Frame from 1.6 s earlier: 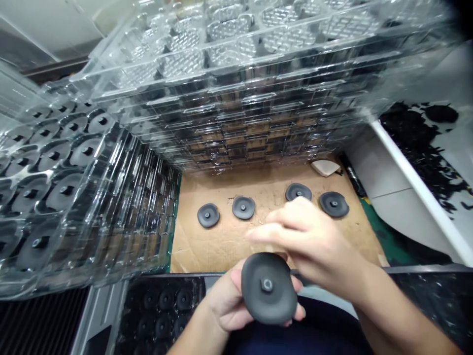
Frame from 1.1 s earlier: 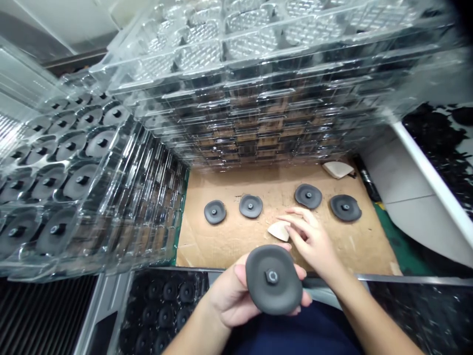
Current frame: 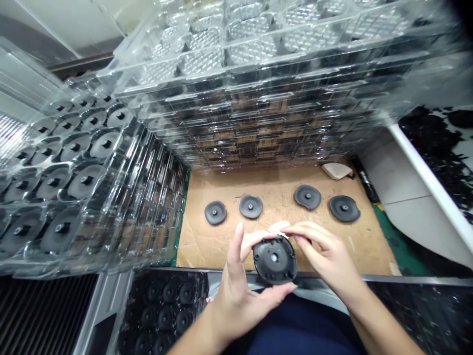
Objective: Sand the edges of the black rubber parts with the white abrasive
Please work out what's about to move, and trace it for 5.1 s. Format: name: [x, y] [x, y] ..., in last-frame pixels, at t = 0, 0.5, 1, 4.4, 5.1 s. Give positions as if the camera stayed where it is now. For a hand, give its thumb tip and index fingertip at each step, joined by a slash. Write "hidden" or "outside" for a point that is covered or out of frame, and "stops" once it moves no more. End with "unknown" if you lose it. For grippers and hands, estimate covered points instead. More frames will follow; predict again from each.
black rubber disc with metal center: [275, 260] [277, 267] [291, 276] hidden hidden
left hand: [288, 286]/[238, 225] [290, 296]/[246, 218] [302, 310]/[264, 218] unknown
right hand: [295, 235]/[281, 235] [289, 278]/[280, 268] [304, 291]/[298, 279] unknown

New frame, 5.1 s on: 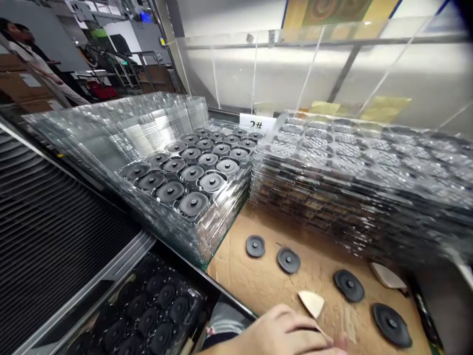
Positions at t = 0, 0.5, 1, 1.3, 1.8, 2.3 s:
black rubber disc with metal center: hidden [287, 298] [298, 279] [299, 293] [312, 310] [329, 331]
white wedge-shaped abrasive: [311, 303] [320, 296] [348, 266] [341, 266] [363, 278] [347, 281]
left hand: outside [282, 306]/[282, 277] [296, 283]/[292, 262] [308, 290]/[303, 272] unknown

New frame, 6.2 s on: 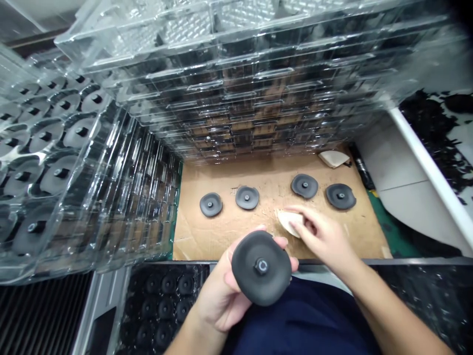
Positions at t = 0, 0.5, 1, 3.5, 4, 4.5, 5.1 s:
black rubber disc with metal center: [261, 267] [259, 261] [257, 255] [267, 273] [264, 265] [261, 258] [257, 256]
white wedge-shaped abrasive: [290, 222] [249, 288] [339, 246] hidden [268, 235] [251, 233] [253, 249]
right hand: [293, 224]/[285, 215] [283, 284]/[245, 280] [324, 260]/[302, 245] [282, 238]/[273, 236] [277, 249]/[252, 252] [274, 238]/[246, 246] [280, 241]/[269, 234]

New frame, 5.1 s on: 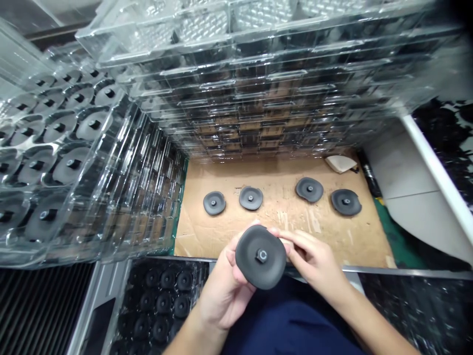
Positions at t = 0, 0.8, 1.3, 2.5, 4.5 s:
black rubber disc with metal center: [261, 256] [266, 255] [279, 284] [277, 256] hidden
white wedge-shaped abrasive: [259, 249] [263, 276] [269, 238] [279, 275] [275, 224]
left hand: [248, 273]/[256, 228] [272, 265]/[268, 226] [291, 282]/[300, 263] [283, 271]/[283, 237] unknown
right hand: [283, 243]/[272, 235] [285, 285]/[254, 279] [295, 244]/[265, 245] [326, 286]/[281, 285] [291, 226]/[266, 228]

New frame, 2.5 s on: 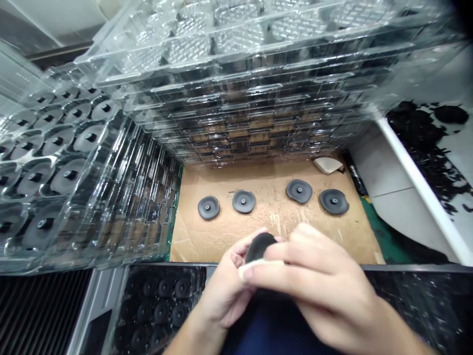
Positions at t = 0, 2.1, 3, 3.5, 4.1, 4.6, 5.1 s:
black rubber disc with metal center: [262, 254] hidden [260, 257] [255, 261] [249, 266] [257, 267] [250, 271]
white wedge-shaped abrasive: [257, 270] [258, 224] [279, 214] [254, 240] [268, 213] [264, 253] [260, 291]
right hand: [298, 277]/[259, 279] [273, 226]/[251, 228] [281, 222]/[267, 214] [266, 259]/[238, 269] [269, 222]/[256, 217] [278, 253]/[261, 240] [278, 298]/[251, 297]

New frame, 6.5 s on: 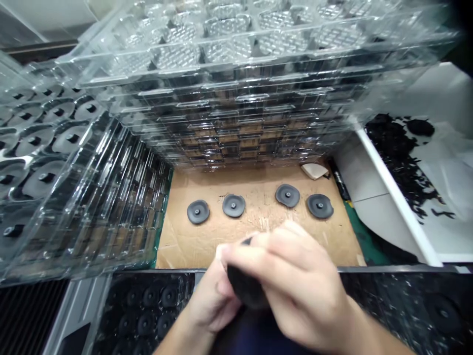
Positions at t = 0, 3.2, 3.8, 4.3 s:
black rubber disc with metal center: hidden [223, 258] [230, 253] [234, 264]
white wedge-shaped abrasive: hidden [262, 256] [214, 271] [258, 269]
right hand: [265, 265]/[236, 259] [267, 256]/[249, 252] [240, 290]/[212, 270] [270, 272]/[247, 259]

